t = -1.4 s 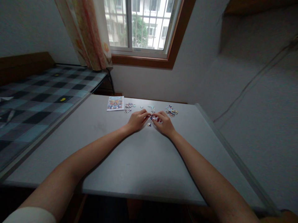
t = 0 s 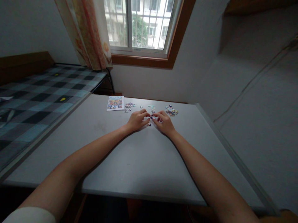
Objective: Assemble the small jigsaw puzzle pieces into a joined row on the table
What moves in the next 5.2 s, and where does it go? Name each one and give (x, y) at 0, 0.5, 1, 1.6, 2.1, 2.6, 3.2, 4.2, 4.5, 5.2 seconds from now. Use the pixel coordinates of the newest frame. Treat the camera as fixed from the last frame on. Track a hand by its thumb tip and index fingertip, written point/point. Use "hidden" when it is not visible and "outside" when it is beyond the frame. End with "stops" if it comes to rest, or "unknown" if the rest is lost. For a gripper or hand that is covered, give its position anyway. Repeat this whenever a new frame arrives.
left hand: (150, 119)/(149, 118) (150, 118)/(150, 118) (150, 117)/(150, 117) (151, 120)/(150, 117) (151, 118)/(150, 117) (150, 118)/(151, 116) (146, 115)/(149, 115) (148, 125)/(149, 121) (149, 125)/(148, 121) (148, 121)/(150, 116)

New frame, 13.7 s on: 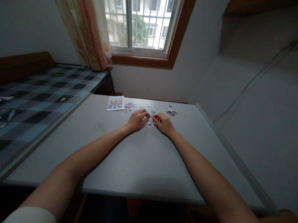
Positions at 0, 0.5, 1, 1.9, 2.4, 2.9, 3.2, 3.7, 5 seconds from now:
left hand: (149, 117)/(149, 118) (151, 119)/(150, 118) (150, 118)/(149, 118) (151, 125)/(156, 122) (151, 126)/(155, 125) stops
right hand: (152, 118)/(153, 120) (152, 119)/(153, 118) (152, 119)/(152, 117) (155, 123)/(155, 122) (156, 123)/(156, 122) (155, 123)/(155, 123) (156, 123)/(155, 123) (156, 123)/(155, 123) (159, 122)/(155, 123)

